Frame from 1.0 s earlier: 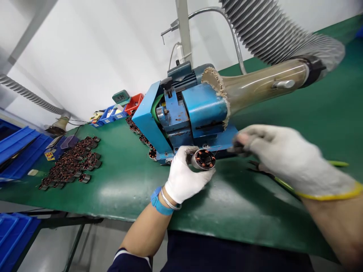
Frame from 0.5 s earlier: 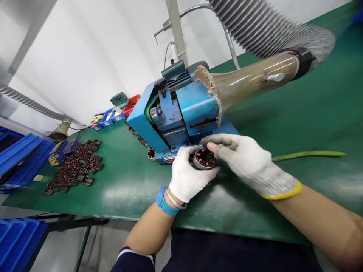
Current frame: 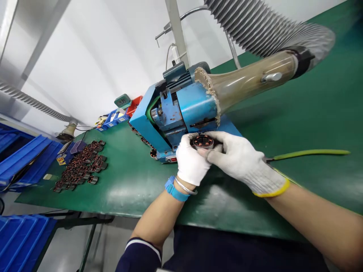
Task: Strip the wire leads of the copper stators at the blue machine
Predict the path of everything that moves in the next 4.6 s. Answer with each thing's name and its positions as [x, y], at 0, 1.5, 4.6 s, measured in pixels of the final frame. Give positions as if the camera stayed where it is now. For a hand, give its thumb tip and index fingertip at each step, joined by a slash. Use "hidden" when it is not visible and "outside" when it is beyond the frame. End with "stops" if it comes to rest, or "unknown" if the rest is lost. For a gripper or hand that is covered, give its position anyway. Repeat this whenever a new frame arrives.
left hand: [222, 146]/[200, 135] [221, 153]/[203, 140] [191, 168]/[176, 182]

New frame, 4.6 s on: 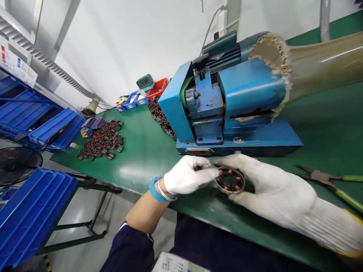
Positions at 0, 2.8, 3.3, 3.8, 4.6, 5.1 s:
copper-wound stator: [229, 181] [223, 152] [236, 160] [237, 159] [244, 126] [231, 157]
left hand: [222, 164]/[197, 175] [229, 162]/[223, 136] [236, 171]/[235, 147] [260, 171]/[234, 148] [278, 127]/[241, 120] [270, 169]/[227, 145]

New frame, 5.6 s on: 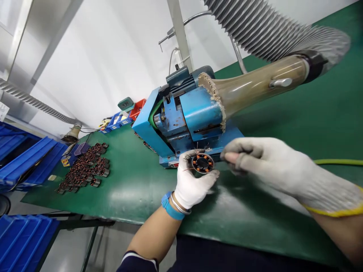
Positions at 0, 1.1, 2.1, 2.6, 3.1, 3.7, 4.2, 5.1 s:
copper-wound stator: [202, 163] [203, 142] [162, 187] hidden hidden hidden hidden hidden
copper-wound stator: hidden hidden hidden [157, 153] [155, 174] [206, 171] [210, 155] [203, 163]
left hand: [219, 171]/[198, 153] [210, 147]/[196, 141] [170, 192]/[167, 181] [154, 166]/[149, 153] [163, 176]/[158, 170] [204, 156]/[195, 161] [217, 172]/[202, 147] [223, 173]/[195, 152]
right hand: [223, 152]/[231, 155] [198, 145]/[195, 135] [201, 185]/[200, 169] unknown

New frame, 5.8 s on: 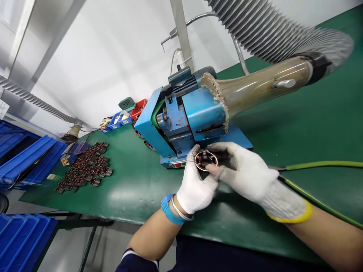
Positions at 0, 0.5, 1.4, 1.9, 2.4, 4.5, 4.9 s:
copper-wound stator: [206, 161] [209, 143] [206, 169] [210, 167] [206, 150] hidden hidden
copper-wound stator: hidden hidden hidden hidden hidden [151, 164] [205, 163]
left hand: [225, 175]/[201, 147] [224, 150]/[207, 137] [237, 178]/[203, 156] [224, 178]/[208, 156] [226, 152]/[201, 141] [160, 169]/[156, 168] [210, 173]/[201, 153]
right hand: [206, 160]/[210, 149] [205, 144]/[202, 136] [213, 173]/[208, 162] [214, 150]/[218, 152] [202, 157]/[203, 140] [198, 190]/[193, 175] [199, 169]/[201, 153]

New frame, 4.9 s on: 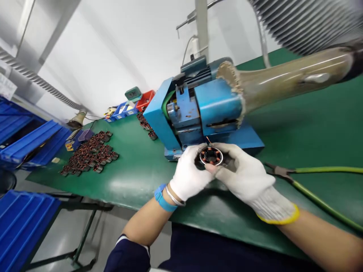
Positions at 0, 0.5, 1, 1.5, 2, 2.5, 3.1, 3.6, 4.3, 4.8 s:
copper-wound stator: [210, 157] [230, 130] [230, 153] [212, 153] [229, 153] [234, 133] [246, 149] [224, 154] [228, 134] [235, 133]
left hand: [215, 167]/[208, 147] [227, 142]/[223, 130] [232, 162]/[208, 144] [230, 160]/[209, 146] [242, 164]/[215, 147] [234, 136]/[215, 131] [244, 149]/[213, 141] [233, 168]/[213, 151] [223, 142]/[206, 132] [231, 140]/[218, 130]
right hand: [204, 162]/[208, 147] [215, 135]/[214, 128] [212, 158]/[212, 140] [245, 127]/[248, 144] [244, 130]/[247, 131] [214, 137]/[211, 129] [214, 154]/[212, 138] [240, 144]/[232, 150] [211, 135]/[204, 130] [222, 133]/[213, 128]

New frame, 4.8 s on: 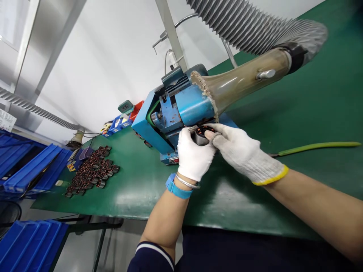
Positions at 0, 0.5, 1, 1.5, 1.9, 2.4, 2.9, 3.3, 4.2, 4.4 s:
copper-wound stator: [204, 134] [176, 173] [189, 163] [199, 136] [193, 167] [112, 165] stops
copper-wound stator: hidden [148, 144] [148, 144] [148, 144] [148, 144] [148, 144] [145, 150] [182, 178] [200, 138] [200, 134]
left hand: [214, 138]/[201, 131] [182, 179]/[178, 166] [208, 168]/[185, 154] [208, 140]/[195, 131] [213, 172]/[191, 158] [138, 176]/[120, 170] [153, 147]/[146, 147] [199, 186]/[184, 169] [221, 141]/[194, 135] [221, 138]/[194, 132]
right hand: [203, 133]/[197, 129] [193, 180]/[189, 164] [189, 168]/[188, 150] [196, 139]/[190, 133] [192, 174]/[190, 159] unknown

